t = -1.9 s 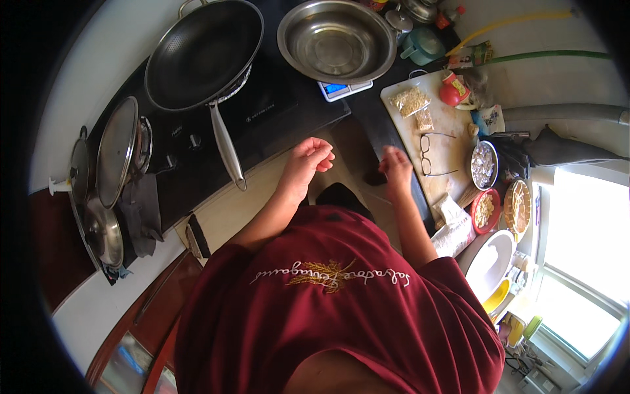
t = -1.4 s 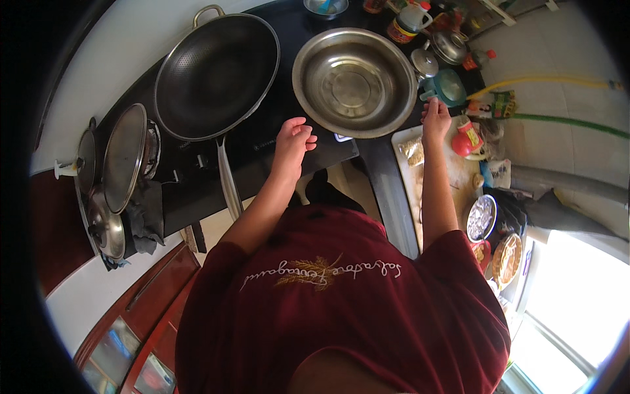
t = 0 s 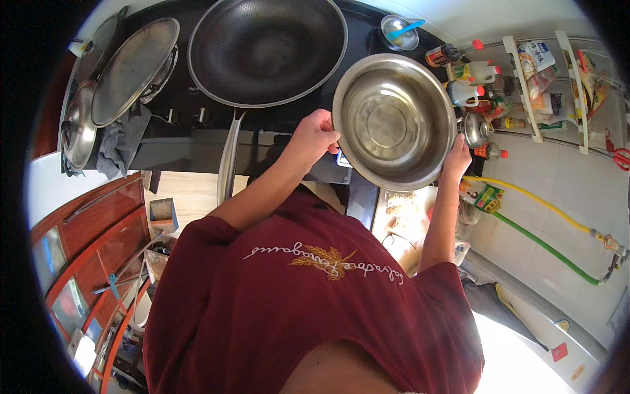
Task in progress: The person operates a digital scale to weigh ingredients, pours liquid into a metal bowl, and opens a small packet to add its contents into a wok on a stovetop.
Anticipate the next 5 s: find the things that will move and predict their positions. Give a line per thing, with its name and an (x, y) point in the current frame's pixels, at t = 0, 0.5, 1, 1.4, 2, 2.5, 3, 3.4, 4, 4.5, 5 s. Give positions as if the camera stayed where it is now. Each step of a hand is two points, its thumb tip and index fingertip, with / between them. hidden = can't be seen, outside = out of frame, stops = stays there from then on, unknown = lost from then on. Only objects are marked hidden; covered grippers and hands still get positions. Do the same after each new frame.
large stainless steel bowl: (394, 122) (392, 125) (393, 125) (396, 127) (397, 122) (396, 120) (398, 118) (399, 119) (394, 108) (395, 123) (387, 134)
left hand: (339, 135)/(341, 129) (339, 146)/(340, 141) (341, 150)/(342, 145) (346, 148)/(347, 145) (347, 144)/(347, 144) (347, 144)/(347, 143) (347, 143)/(346, 142) (347, 142)/(347, 143) (345, 127)/(346, 123) (351, 128)/(350, 124) (347, 123)/(349, 123)
right hand: (462, 136)/(453, 140) (471, 122)/(463, 130) (476, 111)/(468, 117) (477, 108)/(475, 116) (479, 97)/(480, 107) (480, 96)/(477, 106) (480, 93)/(480, 102) (481, 92)/(480, 106) (473, 106)/(463, 110) (462, 139)/(450, 139) (444, 159)/(433, 159)

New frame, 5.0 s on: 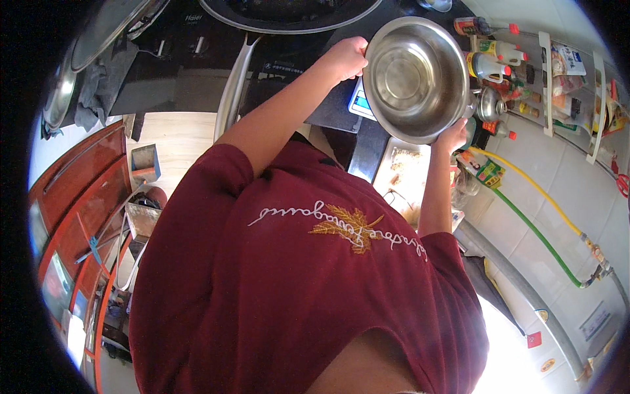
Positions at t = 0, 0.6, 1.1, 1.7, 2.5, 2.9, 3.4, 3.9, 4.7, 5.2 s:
large stainless steel bowl: (415, 80) (413, 75) (497, 90) stops
left hand: (368, 61)/(370, 61) (367, 56)/(363, 53) (363, 43)/(369, 29) (281, 35)/(290, 29) (350, 29)/(358, 28) (342, 18)/(354, 16) (349, 17)/(357, 17) (392, 58)/(373, 61) (436, 217)/(435, 208) (398, 266)/(402, 266)
right hand: (466, 119)/(453, 117) (464, 112)/(450, 111) (469, 138)/(452, 134) (414, 117)/(396, 120) (403, 119)/(389, 122) (397, 110)/(390, 113) (371, 121)/(364, 119) (348, 137)/(342, 135) (418, 186)/(402, 177) (406, 236)/(412, 225)

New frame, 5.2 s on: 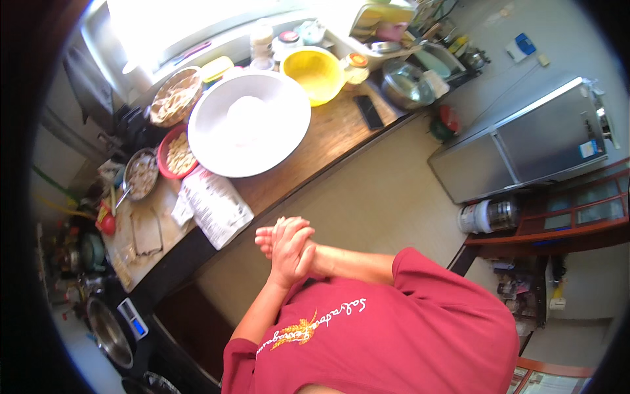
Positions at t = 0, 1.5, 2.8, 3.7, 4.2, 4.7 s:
long-handled metal ladle: hidden (408, 52) (486, 38) (185, 356) outside outside
left hand: (312, 248)/(310, 231) (337, 199)/(338, 200) (385, 242)/(386, 241) (380, 360)/(379, 356) (351, 375)/(349, 371) outside
right hand: (278, 225)/(261, 234) (435, 61)/(438, 60) (489, 68)/(490, 78) (215, 327)/(224, 342) outside outside

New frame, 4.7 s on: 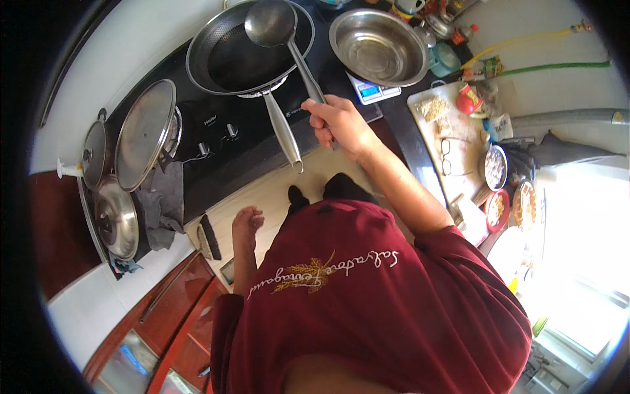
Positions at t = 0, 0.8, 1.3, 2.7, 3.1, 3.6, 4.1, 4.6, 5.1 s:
long-handled metal ladle: (298, 61) (297, 48) (289, 40) (414, 51) (423, 59) (419, 56) (419, 52) (393, 33) (301, 45)
left hand: (248, 209)/(253, 208) (248, 219)/(253, 218) (247, 214)/(252, 212) (255, 188)/(258, 188) (255, 191)/(258, 190) (257, 189)/(261, 189) (260, 187)/(263, 187) (258, 191)/(261, 191) (259, 207)/(263, 207)
right hand: (310, 104)/(307, 112) (313, 72)/(317, 84) (323, 48)/(305, 58) (431, 78)/(414, 76) (426, 89)/(418, 91) (421, 96)/(415, 98) (439, 83)/(421, 72) (418, 66)/(396, 57) (318, 61)/(315, 68)

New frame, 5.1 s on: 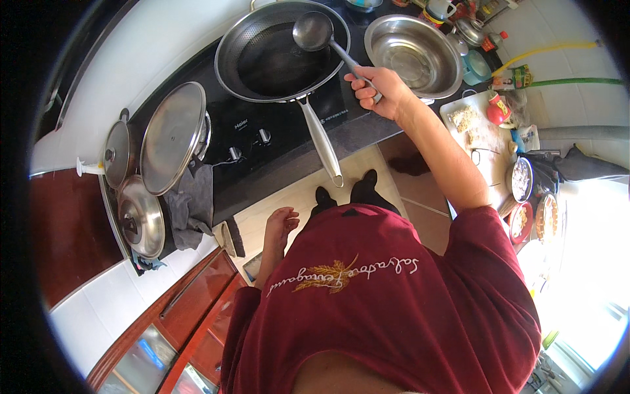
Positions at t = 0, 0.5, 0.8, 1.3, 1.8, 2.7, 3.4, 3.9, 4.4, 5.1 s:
long-handled metal ladle: (340, 52) (335, 58) (330, 62) (339, 56) (429, 60) (449, 75) (451, 75) (444, 80) (440, 82) (447, 64)
left hand: (286, 209)/(291, 209) (289, 211)/(294, 210) (288, 209)/(292, 209) (288, 203)/(293, 203) (294, 191)/(298, 192) (294, 189)/(298, 190) stops
right hand: (356, 69)/(353, 77) (352, 71)/(349, 80) (361, 67)/(343, 75) (372, 68)/(351, 74) (457, 85)/(434, 82) (469, 101)/(452, 94) (471, 102)/(454, 93) (461, 103)/(444, 99) (454, 100)/(439, 101) (476, 89)/(455, 81)

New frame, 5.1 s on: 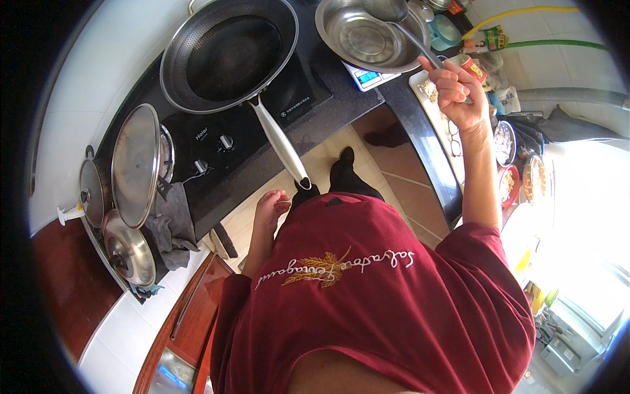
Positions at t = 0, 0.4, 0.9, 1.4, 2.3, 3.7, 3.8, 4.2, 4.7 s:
long-handled metal ladle: (413, 40) (408, 52) (411, 51) (422, 50) (418, 49) (403, 54) (402, 54) (365, 39) (286, 59)
left hand: (277, 192)/(281, 192) (277, 195)/(281, 195) (277, 194)/(281, 194) (277, 193)/(281, 193) (278, 192)/(283, 193) (282, 197)/(286, 198) (283, 198)/(286, 199) (279, 201)/(284, 200) (271, 216)/(276, 214)
right hand: (449, 63)/(425, 57) (439, 72)/(417, 68) (442, 72)/(419, 69) (442, 74)/(425, 72) (446, 74)/(425, 70) (440, 83)/(417, 77) (440, 84)/(417, 78) (415, 62)/(381, 62) (306, 103)/(311, 90)

